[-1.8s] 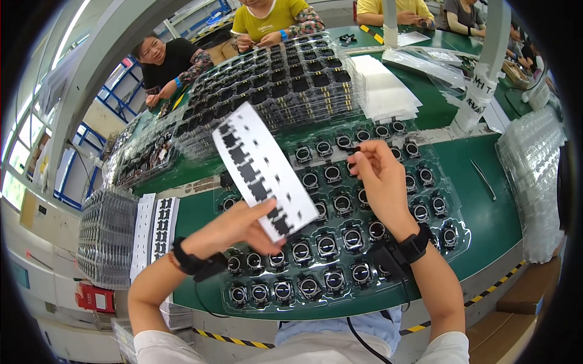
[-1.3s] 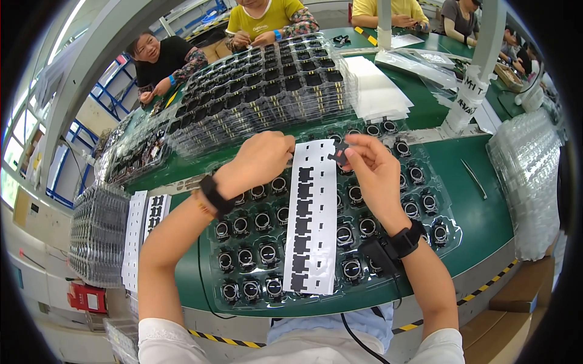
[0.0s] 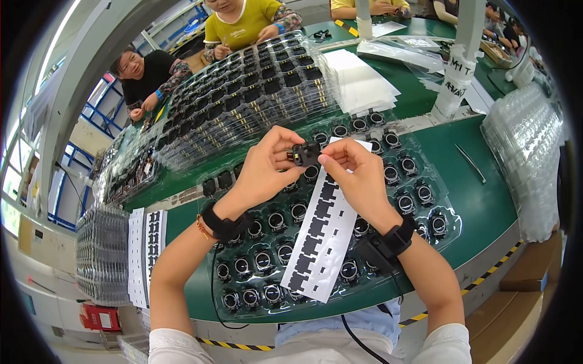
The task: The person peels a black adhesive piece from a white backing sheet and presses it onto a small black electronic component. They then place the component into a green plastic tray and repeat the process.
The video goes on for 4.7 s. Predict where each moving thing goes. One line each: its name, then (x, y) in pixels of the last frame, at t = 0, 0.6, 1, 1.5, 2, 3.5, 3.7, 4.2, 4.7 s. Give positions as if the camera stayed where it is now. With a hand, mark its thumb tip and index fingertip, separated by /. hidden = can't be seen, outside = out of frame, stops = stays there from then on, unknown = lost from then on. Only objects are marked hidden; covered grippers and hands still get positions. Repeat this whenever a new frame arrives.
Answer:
black adhesive piece: (311, 154) (312, 157) (303, 154) (276, 142) (278, 147) (288, 158) (290, 158) (291, 158) (288, 153)
small black electronic component: (305, 155) (308, 158) (303, 155) (276, 142) (278, 147) (288, 159) (291, 159) (293, 159) (288, 153)
left hand: (303, 170)/(300, 142) (309, 172)/(302, 148) (301, 162)/(293, 145) (278, 140)/(277, 128) (277, 149)/(278, 133) (284, 157)/(285, 146) (284, 157)/(287, 147) (283, 157)/(288, 148) (281, 151)/(287, 144)
right hand: (323, 159)/(325, 155) (323, 160)/(324, 157) (322, 164)/(319, 159) (336, 186)/(320, 169) (336, 195)/(317, 187) (334, 194)/(318, 185) unknown

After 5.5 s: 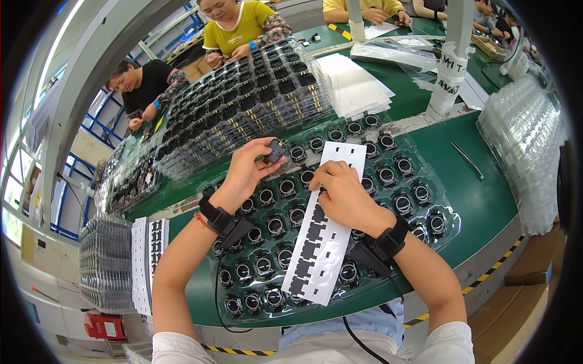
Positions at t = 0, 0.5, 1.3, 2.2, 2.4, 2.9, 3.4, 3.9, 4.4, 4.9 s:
white backing sheet with black adhesive pieces: (324, 224) (324, 224) (324, 224) (324, 224) (324, 224) (323, 224) (323, 200) (330, 151) (324, 158) (324, 177)
black adhesive piece: hidden hidden hidden hidden hidden (328, 179) (318, 159) (312, 147) (304, 163) (304, 167)
left hand: (268, 148)/(274, 140) (271, 149)/(273, 145) (272, 155)/(269, 147) (281, 162)/(284, 151) (282, 161)/(282, 148) (315, 182)/(306, 164) (314, 164)/(312, 153) (303, 154)/(311, 149) (300, 170)/(305, 163) (297, 180)/(300, 172)
right hand: (330, 195)/(317, 190) (330, 194)/(317, 189) (328, 194)/(317, 189) (327, 193)/(318, 189) (326, 193)/(317, 189) (328, 156)/(328, 154) (331, 152)/(336, 159) (325, 159)/(324, 143) (314, 176)/(314, 167) (313, 177)/(315, 174)

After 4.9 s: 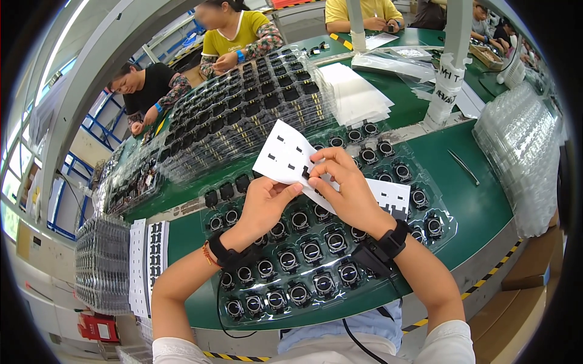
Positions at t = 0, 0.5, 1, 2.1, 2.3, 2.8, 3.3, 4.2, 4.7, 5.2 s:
white backing sheet with black adhesive pieces: (326, 182) (328, 192) (348, 205) (352, 207) (344, 200) (318, 194) (312, 179) stops
black adhesive piece: (307, 172) (317, 166) (326, 163) (337, 154) (328, 165) (312, 176) (304, 190) (313, 202) (356, 194) (356, 197)
left hand: (299, 185)/(302, 178) (298, 188)/(303, 185) (296, 186)/(295, 198) (303, 220)/(315, 184) (298, 220)/(304, 176) (302, 198)/(305, 171) (303, 201)/(299, 177) (296, 190)/(297, 179) (297, 201)/(285, 176) (290, 246)/(266, 217)
right hand: (315, 182)/(318, 179) (327, 168)/(325, 171) (331, 161)/(328, 166) (342, 153)/(340, 159) (335, 157)/(332, 163) (320, 182)/(317, 167) (314, 190)/(315, 165) (321, 200)/(323, 181) (362, 186)/(353, 170) (362, 189)/(355, 172)

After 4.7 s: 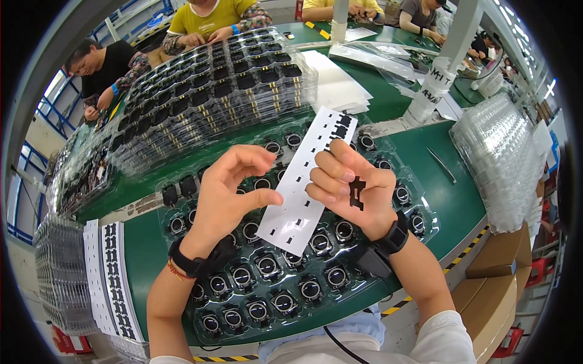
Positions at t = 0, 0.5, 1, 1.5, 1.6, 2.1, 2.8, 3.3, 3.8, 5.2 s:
black adhesive piece: (357, 193) (357, 196) (342, 210) (294, 228) (296, 228) (303, 223) (339, 237) hidden hidden (320, 243)
left hand: (284, 199)/(267, 168) (282, 255)/(251, 221) (298, 245)/(278, 224) (304, 244)/(286, 223) (304, 244)/(290, 221) (296, 223)/(298, 217) (305, 241)/(316, 239) (318, 248)/(322, 244) (318, 250)/(322, 248) (299, 241)/(304, 241)
right hand: (364, 183)/(355, 165) (364, 187)/(357, 168) (334, 179)/(330, 187) (296, 224)/(291, 221) (298, 224)/(293, 223) (307, 216)/(307, 219) (345, 237)/(321, 218) (325, 241)/(344, 220) (334, 246)/(344, 223) (309, 239)/(332, 224)

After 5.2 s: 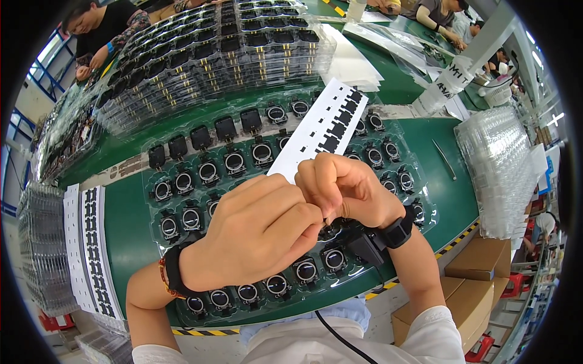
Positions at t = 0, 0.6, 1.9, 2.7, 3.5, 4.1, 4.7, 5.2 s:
black adhesive piece: (328, 223) (348, 219) (367, 188) (362, 197) (348, 201) (332, 216) (352, 190) (351, 167)
left hand: (302, 219)/(311, 220) (309, 227)/(312, 231) (286, 183)/(284, 182) (323, 184)/(325, 178) (331, 205)/(332, 209) (314, 225)/(315, 231) (291, 169)/(298, 155) (285, 209)/(288, 185)
right hand: (317, 217)/(344, 203) (345, 201)/(375, 188) (379, 181)/(384, 159) (370, 195)/(378, 166) (352, 195)/(366, 171) (328, 200)/(329, 177) (354, 177)/(346, 156) (362, 151)/(359, 138)

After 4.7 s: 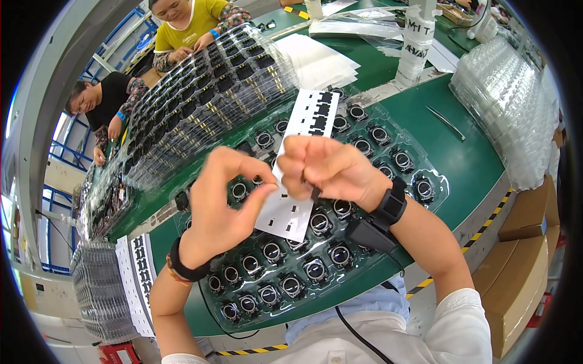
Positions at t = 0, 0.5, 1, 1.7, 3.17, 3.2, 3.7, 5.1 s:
white backing sheet with black adhesive pieces: (298, 163) (298, 163) (294, 162) (302, 161) (309, 180) stops
black adhesive piece: (315, 192) (310, 172) (303, 171) (300, 174) (286, 127) (287, 127) (280, 138) (259, 138)
left hand: (262, 188)/(255, 178) (287, 219)/(285, 198) (279, 206)/(271, 190) (265, 196)/(264, 191) (256, 142)/(256, 130) (258, 143)/(256, 132) (274, 158)/(263, 136) (260, 142)/(257, 124)
right hand: (309, 181)/(306, 163) (310, 155)/(313, 143) (305, 156)/(309, 144) (303, 157)/(307, 145) (299, 127)/(298, 124) (299, 127)/(297, 124) (293, 134)/(294, 132) (295, 142)/(290, 127)

